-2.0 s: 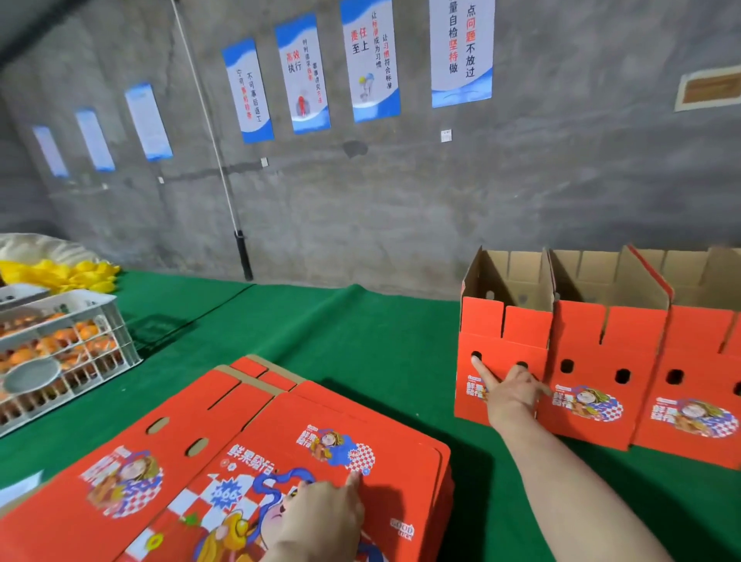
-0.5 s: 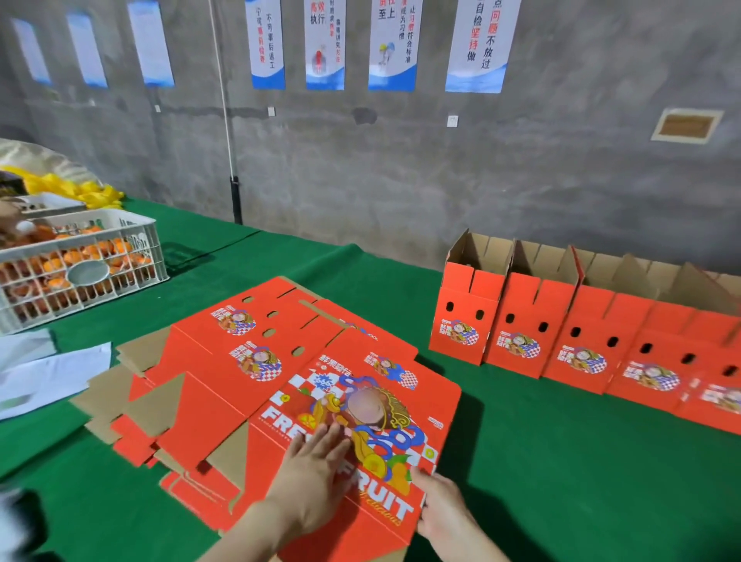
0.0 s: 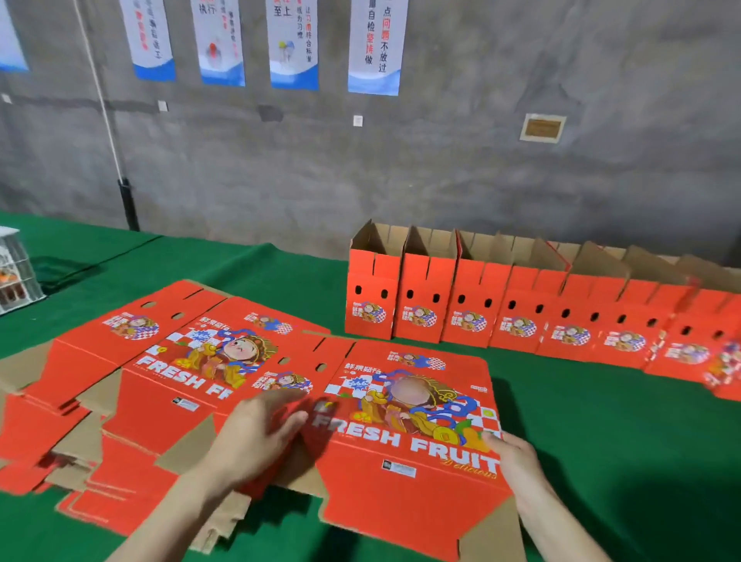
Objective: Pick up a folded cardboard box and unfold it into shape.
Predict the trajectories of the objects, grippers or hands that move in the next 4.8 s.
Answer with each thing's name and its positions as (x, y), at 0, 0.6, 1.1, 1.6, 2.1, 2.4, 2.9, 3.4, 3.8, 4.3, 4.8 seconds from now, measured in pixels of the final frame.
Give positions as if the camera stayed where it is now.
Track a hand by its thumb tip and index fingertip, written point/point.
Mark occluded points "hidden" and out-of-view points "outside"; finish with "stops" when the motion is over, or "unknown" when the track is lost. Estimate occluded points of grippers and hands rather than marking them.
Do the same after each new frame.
red cardboard fruit box: (376, 423) (479, 401) (496, 415) (489, 419) (496, 414) (507, 429) (504, 442) (501, 444) (495, 447) (496, 445) (498, 459)
left hand: (304, 410)/(307, 384) (426, 368)/(425, 373) (481, 350)/(476, 356) unknown
right hand: (482, 437)/(472, 440) (632, 427)/(607, 422) (544, 354)/(567, 365) (587, 349)/(608, 371) (629, 360)/(681, 404) (623, 383)/(623, 403) (594, 411)/(634, 379) (585, 409)/(594, 363) (584, 406)/(583, 358) (569, 414)/(584, 351) (602, 382)/(583, 384)

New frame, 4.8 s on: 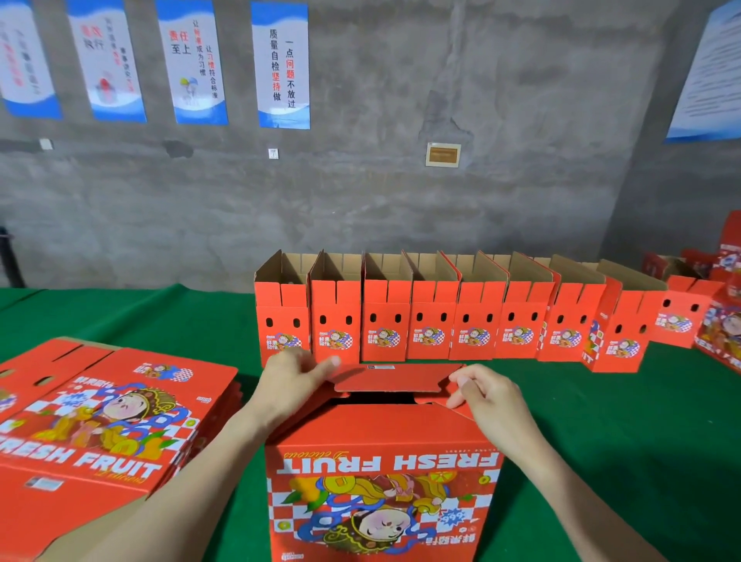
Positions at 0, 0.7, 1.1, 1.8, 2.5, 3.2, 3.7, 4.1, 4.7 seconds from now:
red cardboard fruit box: (380, 469) (383, 468) (386, 474) (385, 478) (369, 477) (355, 422) (384, 410) (360, 435) (344, 424)
left hand: (334, 357)/(315, 380) (356, 395)/(329, 358) (360, 408)/(336, 356) (359, 414)/(336, 362) (285, 369)/(275, 407) (235, 365)/(248, 390) (354, 383)/(330, 364) (357, 425)/(354, 393) (327, 436)/(303, 436)
right hand: (461, 377)/(446, 383) (418, 393)/(419, 357) (426, 401)/(421, 357) (424, 404)/(422, 358) (454, 430)/(452, 469) (445, 414)/(440, 387) (388, 468)/(388, 429) (376, 520)/(356, 488) (355, 502)/(366, 478)

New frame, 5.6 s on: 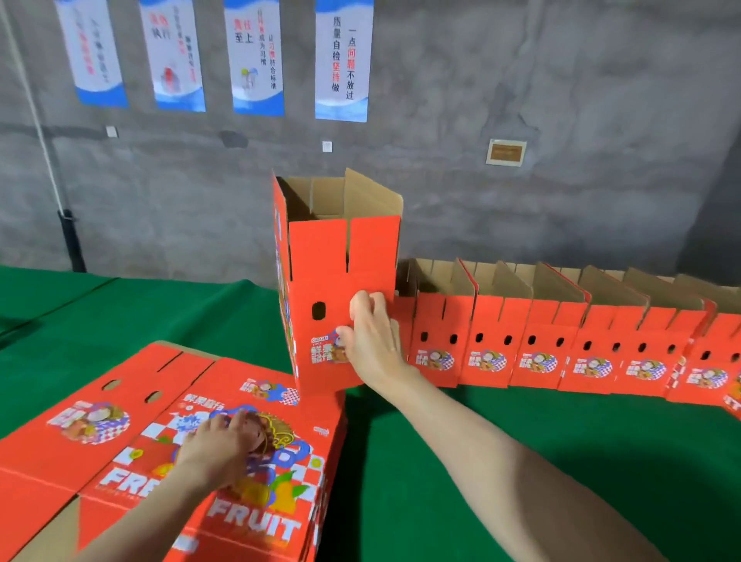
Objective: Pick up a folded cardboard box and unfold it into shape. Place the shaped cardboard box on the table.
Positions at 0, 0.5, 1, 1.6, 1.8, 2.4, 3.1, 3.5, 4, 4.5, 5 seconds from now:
red cardboard fruit box: (337, 284) hidden hidden (343, 319) stops
red cardboard fruit box: (162, 452) (162, 452) (162, 452) (162, 452) (162, 452) (196, 494) (448, 529) (546, 547) (595, 531) (569, 547) (562, 543)

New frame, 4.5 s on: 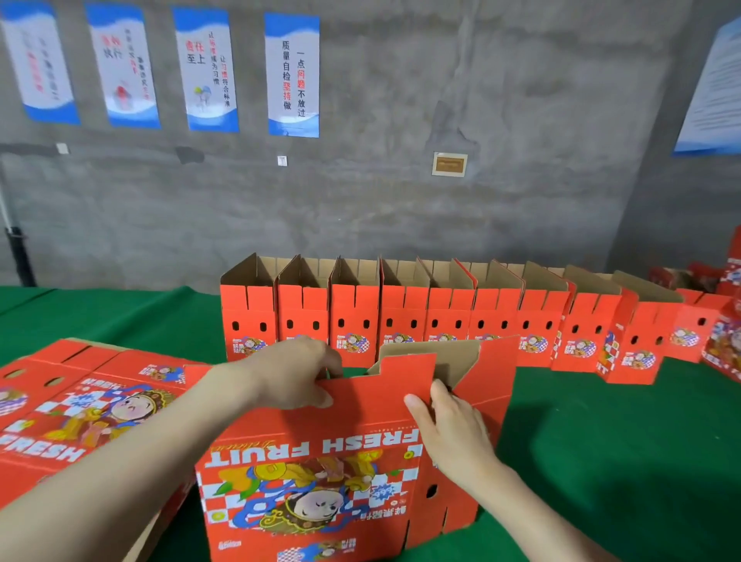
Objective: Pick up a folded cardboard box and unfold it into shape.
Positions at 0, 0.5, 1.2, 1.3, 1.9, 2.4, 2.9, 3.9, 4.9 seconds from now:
red cardboard fruit box: (359, 458) (354, 455) (396, 460) (396, 463) (396, 472) (397, 469) (393, 467) (393, 484) (384, 485)
left hand: (335, 399)/(335, 389) (294, 369)/(289, 366) (268, 361)/(263, 360) (278, 366)/(250, 348) (334, 417)/(332, 354) (348, 416)/(346, 364) (341, 405)/(355, 337) (370, 406)/(353, 365) (315, 398)/(309, 407)
right hand: (408, 393)/(419, 410) (418, 391)/(425, 415) (478, 405)/(506, 444) (477, 409)/(502, 447) (474, 428)/(498, 380) (486, 419)/(435, 354) (458, 418)/(442, 379) (443, 393)/(437, 364) (481, 377)/(472, 363)

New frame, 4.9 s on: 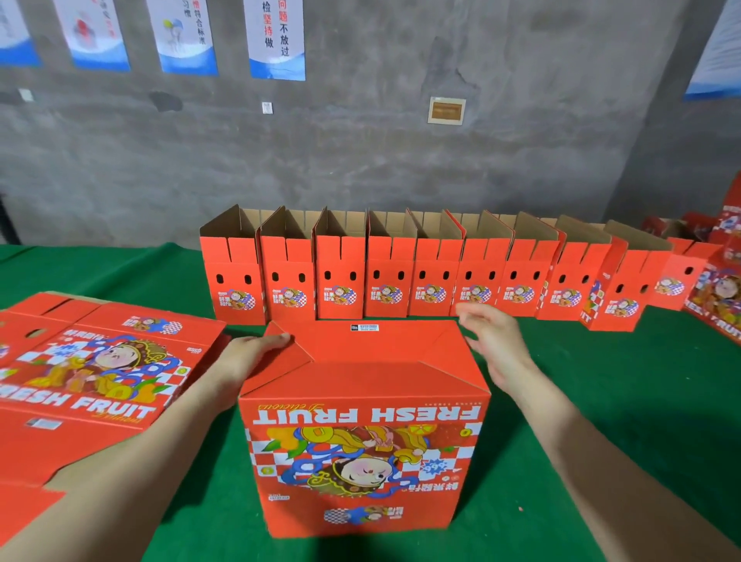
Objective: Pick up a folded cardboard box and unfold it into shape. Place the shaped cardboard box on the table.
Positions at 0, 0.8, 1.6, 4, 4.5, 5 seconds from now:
red cardboard fruit box: (364, 423) (347, 357) (418, 378) hidden (609, 313) (609, 313)
left hand: (292, 342)/(286, 351) (239, 288)/(250, 313) (366, 359)/(365, 333) unknown
right hand: (458, 319)/(449, 307) (452, 339)/(443, 354) (453, 445)/(458, 432) unknown

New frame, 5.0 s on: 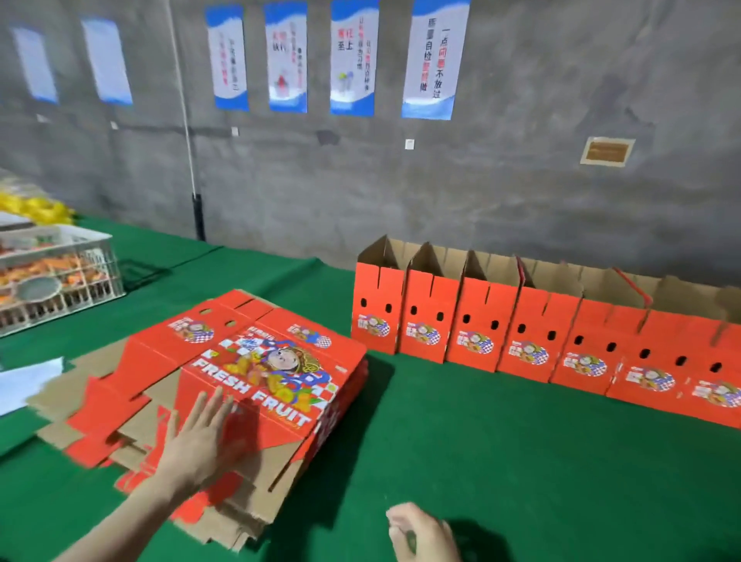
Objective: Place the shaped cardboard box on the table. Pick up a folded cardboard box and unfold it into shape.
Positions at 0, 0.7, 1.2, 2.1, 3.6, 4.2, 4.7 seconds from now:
red cardboard fruit box: (226, 371) (286, 426) (400, 414) (527, 406) (512, 469) (534, 476) (542, 489)
left hand: (249, 429)/(229, 392) outside (316, 481)/(306, 387) (500, 348)/(490, 354) (460, 379)/(441, 380) (390, 339)/(381, 342) (422, 381)/(442, 377)
right hand: (398, 518)/(389, 507) (367, 488)/(364, 508) (506, 454)/(500, 466) (663, 430)/(665, 403) (611, 448)/(603, 447) (661, 454)/(658, 480) (658, 459)/(648, 469)

